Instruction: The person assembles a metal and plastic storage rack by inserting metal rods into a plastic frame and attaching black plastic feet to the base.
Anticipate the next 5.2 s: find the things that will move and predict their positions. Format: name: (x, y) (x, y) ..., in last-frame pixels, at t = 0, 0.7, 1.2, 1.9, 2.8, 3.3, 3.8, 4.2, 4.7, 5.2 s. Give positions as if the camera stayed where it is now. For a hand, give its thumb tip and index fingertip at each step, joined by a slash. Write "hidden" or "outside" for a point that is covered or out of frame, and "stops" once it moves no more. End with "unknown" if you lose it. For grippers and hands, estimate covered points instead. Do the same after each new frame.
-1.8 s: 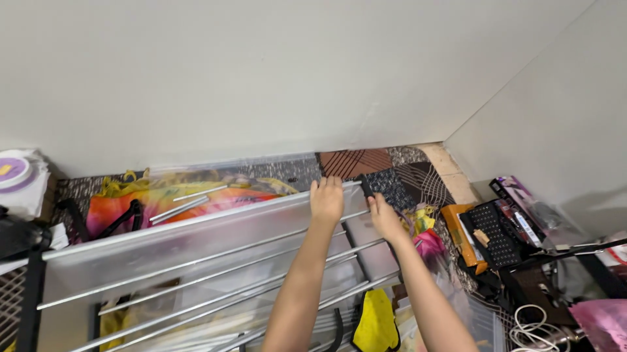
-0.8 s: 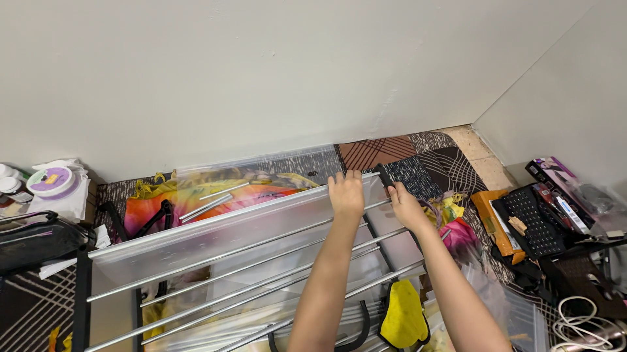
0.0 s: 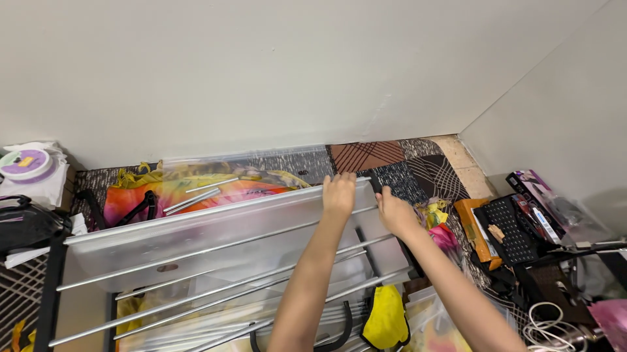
metal and plastic storage rack: (230, 262) (256, 274) (262, 291) (262, 298) (272, 285) (259, 289) (254, 288) (243, 286) (251, 285) (252, 289)
left hand: (350, 185)/(353, 180) (24, 220)/(62, 237) (59, 237)/(85, 259) (69, 236)/(72, 243) (71, 309)/(50, 302) (385, 231)/(381, 231) (386, 227)/(379, 229) (383, 228)/(378, 230) (193, 223)/(181, 191) outside/(33, 253)
right hand: (379, 196)/(385, 197) (385, 150)/(362, 165) (388, 163)/(372, 186) (404, 161)/(383, 173) (407, 217)/(395, 230) (401, 215)/(393, 230) (401, 216)/(389, 223) (400, 218)/(393, 214) (429, 188)/(403, 185) (418, 190)/(392, 178)

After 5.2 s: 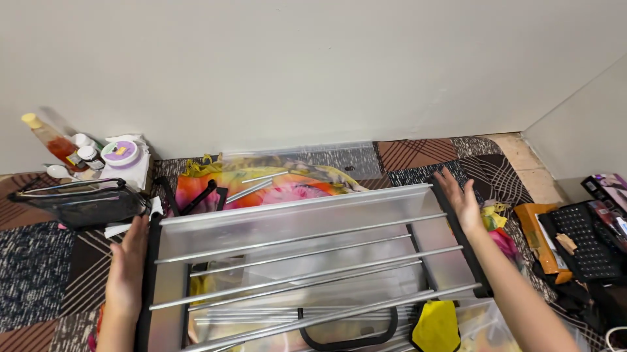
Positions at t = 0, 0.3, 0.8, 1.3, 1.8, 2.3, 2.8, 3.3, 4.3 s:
metal and plastic storage rack: (309, 262) (307, 254) (318, 261) (313, 269) (310, 265) (319, 285) (319, 285) (319, 285) (318, 259)
left hand: (112, 243)/(140, 217) (109, 240)/(136, 212) (194, 232)/(171, 209) (389, 235)/(372, 228) (391, 226)/(376, 228) (363, 237)/(341, 216) (297, 267)/(275, 244) (300, 323)/(258, 269) (207, 221)/(205, 216)
right hand: (474, 181)/(444, 169) (467, 172)/(444, 160) (475, 181)/(453, 179) (457, 217)/(454, 216) (454, 219)/(455, 220) (425, 233)/(438, 207) (378, 250)/(386, 226) (373, 291)/(382, 251) (391, 193)/(396, 185)

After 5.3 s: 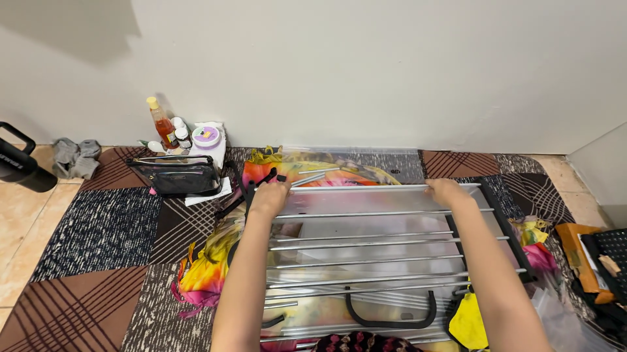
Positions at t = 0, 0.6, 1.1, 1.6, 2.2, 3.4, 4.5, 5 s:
metal and plastic storage rack: (377, 237) (373, 243) (373, 243) (373, 243) (373, 243) (386, 242) (369, 174) (371, 183)
left hand: (290, 193)/(285, 192) (319, 239)/(299, 215) (322, 246)/(303, 217) (324, 248)/(304, 220) (331, 243)/(309, 217) (259, 299)/(249, 299) (258, 216)/(257, 214) (269, 232)/(242, 231)
right hand: (427, 190)/(427, 182) (423, 238)/(428, 212) (419, 247)/(425, 222) (420, 248)/(425, 225) (425, 241)/(428, 220) (399, 299)/(393, 282) (450, 221)/(446, 219) (422, 232)/(429, 216)

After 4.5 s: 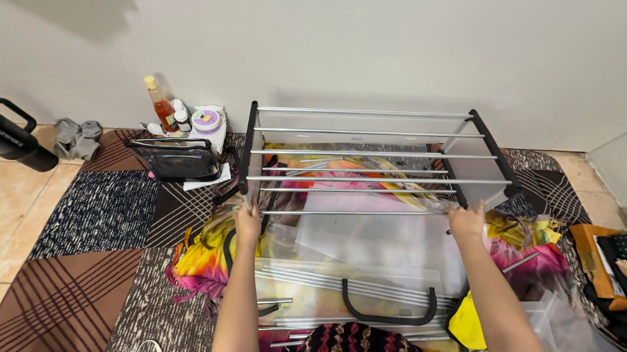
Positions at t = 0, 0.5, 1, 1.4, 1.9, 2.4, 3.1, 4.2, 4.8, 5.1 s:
short metal rod: (307, 169) (307, 169) (307, 169) (307, 169) (307, 169) (316, 184) (316, 268) (336, 285) stops
short metal rod: (320, 160) hidden hidden hidden hidden hidden hidden hidden hidden (330, 173)
left hand: (255, 201)/(254, 199) (266, 217)/(238, 215) (311, 250)/(296, 235) (313, 215)/(300, 200) (315, 186)/(300, 172) (307, 197)/(302, 189) (306, 284)/(299, 273) (314, 194)/(304, 183) (330, 172)/(320, 158) (328, 176)/(325, 168)
right hand: (454, 214)/(451, 212) (424, 223)/(432, 208) (333, 249)/(338, 229) (326, 226)/(331, 206) (330, 205)/(333, 187) (331, 207)/(336, 190) (353, 264)/(353, 243) (350, 208)/(352, 193) (353, 175)/(358, 167) (351, 179)/(352, 167)

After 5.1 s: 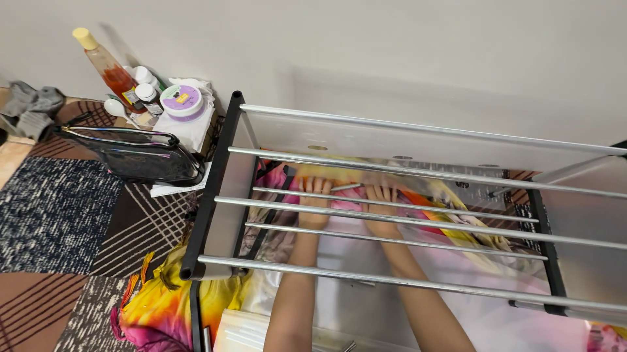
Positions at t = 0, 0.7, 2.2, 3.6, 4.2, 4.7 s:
metal and plastic storage rack: (416, 217) (416, 217) outside outside (366, 343) (371, 344)
short metal rod: (335, 189) (326, 322) outside hidden outside outside
left hand: (332, 193)/(328, 180) (310, 331)/(316, 312) outside outside outside outside
right hand: (365, 198)/(367, 181) (345, 331)/(337, 316) outside outside outside outside

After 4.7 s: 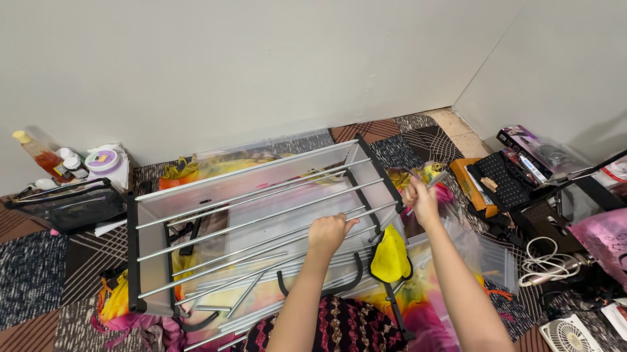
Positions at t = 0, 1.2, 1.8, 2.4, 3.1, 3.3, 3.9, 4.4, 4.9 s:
short metal rod: (427, 190) (412, 182) (419, 187) (417, 189) (418, 189) (419, 185) (416, 187) (418, 190) (414, 187)
right hand: (414, 177)/(420, 194) (406, 166)/(407, 189) (419, 171)/(415, 179) (416, 173)/(422, 190) (418, 170)/(411, 178) (417, 172)/(416, 190) (412, 174)/(410, 184) (418, 173)/(417, 192) (411, 173)/(420, 190)

